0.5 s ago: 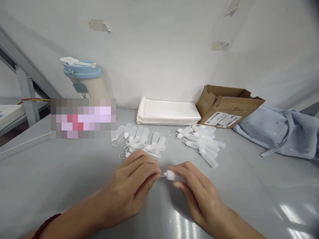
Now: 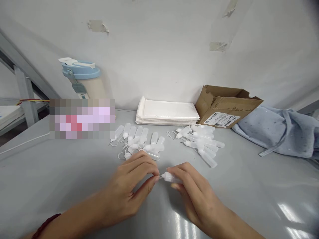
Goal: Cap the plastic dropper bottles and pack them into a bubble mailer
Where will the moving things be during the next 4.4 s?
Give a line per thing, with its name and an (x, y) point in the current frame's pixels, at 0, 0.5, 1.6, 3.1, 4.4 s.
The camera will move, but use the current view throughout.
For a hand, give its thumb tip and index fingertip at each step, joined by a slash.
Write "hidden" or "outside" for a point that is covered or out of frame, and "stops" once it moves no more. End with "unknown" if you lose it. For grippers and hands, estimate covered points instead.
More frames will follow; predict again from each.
translucent dropper bottle with white cap: (173, 178) (160, 150) (155, 147) (149, 142) (149, 142)
translucent dropper bottle with white cap: hidden hidden (192, 149) (180, 168) (177, 172)
left hand: (154, 176)/(161, 181) (142, 152)/(144, 154) (142, 152)/(146, 149) (152, 168)/(158, 172) (153, 171)/(161, 175)
right hand: (179, 183)/(167, 174) (177, 169)/(176, 150) (192, 151)/(186, 145) (182, 170)/(172, 164) (181, 173)/(171, 169)

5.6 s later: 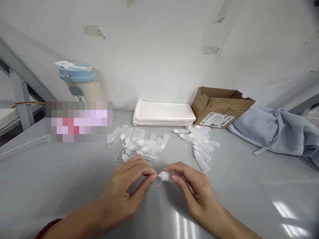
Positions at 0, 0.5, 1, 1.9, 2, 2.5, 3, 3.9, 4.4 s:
translucent dropper bottle with white cap: (171, 177) (171, 177) (170, 175) (131, 122) (131, 125) (134, 134) hidden hidden hidden
translucent dropper bottle with white cap: hidden hidden hidden hidden hidden hidden (177, 154) (174, 162) (171, 168)
left hand: (153, 174)/(159, 181) (154, 177)/(160, 180) (151, 172)/(158, 179) (115, 128)/(119, 131) (116, 128)/(120, 130) (122, 134)/(127, 134) (132, 142)/(137, 139) (147, 165)/(152, 171) (150, 161)/(150, 174)
right hand: (174, 176)/(164, 174) (173, 175)/(164, 175) (173, 174)/(165, 173) (172, 141)/(164, 133) (171, 139)/(162, 135) (176, 143)/(162, 142) (178, 154)/(172, 153) (175, 167)/(166, 160) (173, 176)/(162, 163)

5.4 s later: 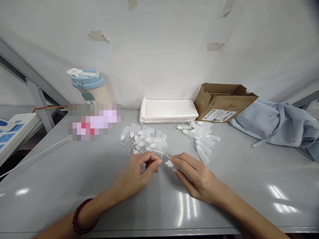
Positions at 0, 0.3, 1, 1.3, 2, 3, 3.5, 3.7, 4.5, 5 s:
translucent dropper bottle with white cap: (175, 165) (175, 166) (175, 166) (175, 167) (172, 163) (142, 134) (146, 133) stops
translucent dropper bottle with white cap: (202, 153) (202, 153) (202, 153) (202, 153) (202, 153) (202, 153) (190, 157) (181, 169) (176, 173) (178, 166)
left hand: (160, 161)/(157, 171) (161, 162)/(158, 172) (162, 160)/(158, 171) (163, 161)/(160, 172) (159, 159)/(157, 169) (134, 135)/(134, 135) (150, 150)/(155, 145) (156, 156)/(160, 150) (157, 157)/(156, 165) (160, 159)/(160, 166)
right hand: (178, 171)/(167, 163) (176, 172)/(166, 163) (177, 169)/(166, 163) (176, 169)/(165, 164) (173, 167)/(165, 159) (199, 152)/(204, 156) (186, 158)/(186, 156) (179, 168)/(178, 167) (174, 173)/(172, 170) (175, 172)/(173, 164)

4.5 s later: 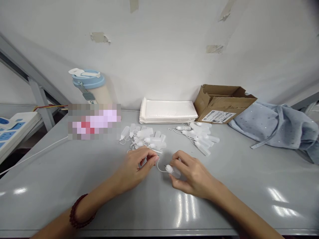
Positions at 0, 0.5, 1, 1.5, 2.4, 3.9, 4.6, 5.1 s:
translucent dropper bottle with white cap: (175, 173) (176, 166) (176, 167) (176, 167) (176, 168) (145, 132) stops
translucent dropper bottle with white cap: (202, 148) (202, 148) (202, 148) (202, 148) (202, 148) (196, 150) (178, 163) (178, 161)
left hand: (156, 157)/(155, 164) (159, 159)/(159, 166) (159, 158)/(158, 167) (159, 157)/(158, 167) (159, 160)/(158, 168) (138, 136)/(140, 133) (155, 153)/(159, 157) (159, 159)/(165, 163)
right hand: (173, 173)/(171, 170) (174, 171)/(171, 164) (173, 172)/(170, 165) (174, 172)/(171, 166) (174, 173)/(170, 167) (194, 152)/(196, 153) (177, 169)/(172, 164) (179, 166)/(172, 163)

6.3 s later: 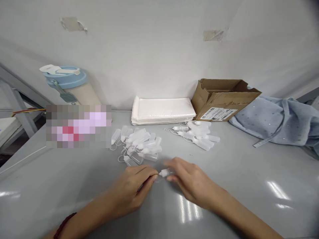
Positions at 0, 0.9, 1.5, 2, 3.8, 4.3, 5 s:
translucent dropper bottle with white cap: (169, 173) (161, 163) (161, 163) (161, 163) (161, 163) (161, 163) (164, 163)
translucent dropper bottle with white cap: hidden (177, 169) (172, 173) (171, 175) (168, 174) (167, 178) (188, 154)
left hand: (153, 176)/(157, 180) (152, 175)/(157, 166) (151, 173)/(150, 184) (153, 176)/(157, 183) (152, 174)/(158, 178) (151, 176)/(156, 181) (153, 175)/(164, 170)
right hand: (172, 172)/(166, 164) (182, 173)/(174, 165) (178, 179)/(170, 170) (176, 180)/(168, 172) (175, 177)/(163, 171) (174, 180)/(162, 172) (187, 154)/(183, 152)

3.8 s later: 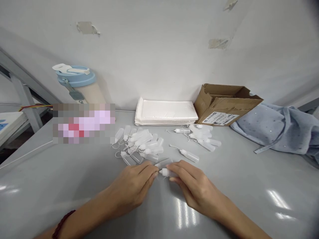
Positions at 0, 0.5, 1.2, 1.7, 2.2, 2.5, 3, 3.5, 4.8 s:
translucent dropper bottle with white cap: (163, 163) (163, 163) (165, 164) (157, 161) stops
translucent dropper bottle with white cap: (171, 173) (171, 177) (190, 156) (176, 163) stops
translucent dropper bottle with white cap: (189, 156) (189, 156) hidden hidden (184, 158) (185, 154) (179, 172) (176, 178) (174, 178)
left hand: (153, 175)/(159, 179) (153, 176)/(157, 182) (154, 176)/(165, 171) (150, 173)/(153, 175) (149, 170)/(149, 176) (150, 169)/(147, 175) (151, 166)/(155, 171) (155, 173)/(160, 177) (154, 178)/(159, 173)
right hand: (177, 178)/(165, 172) (176, 181)/(164, 173) (188, 157)/(184, 154) (184, 163)/(177, 160) (180, 169)/(180, 158) (180, 160)/(183, 151) (173, 176)/(171, 168) (172, 182)/(169, 176) (171, 182)/(167, 178)

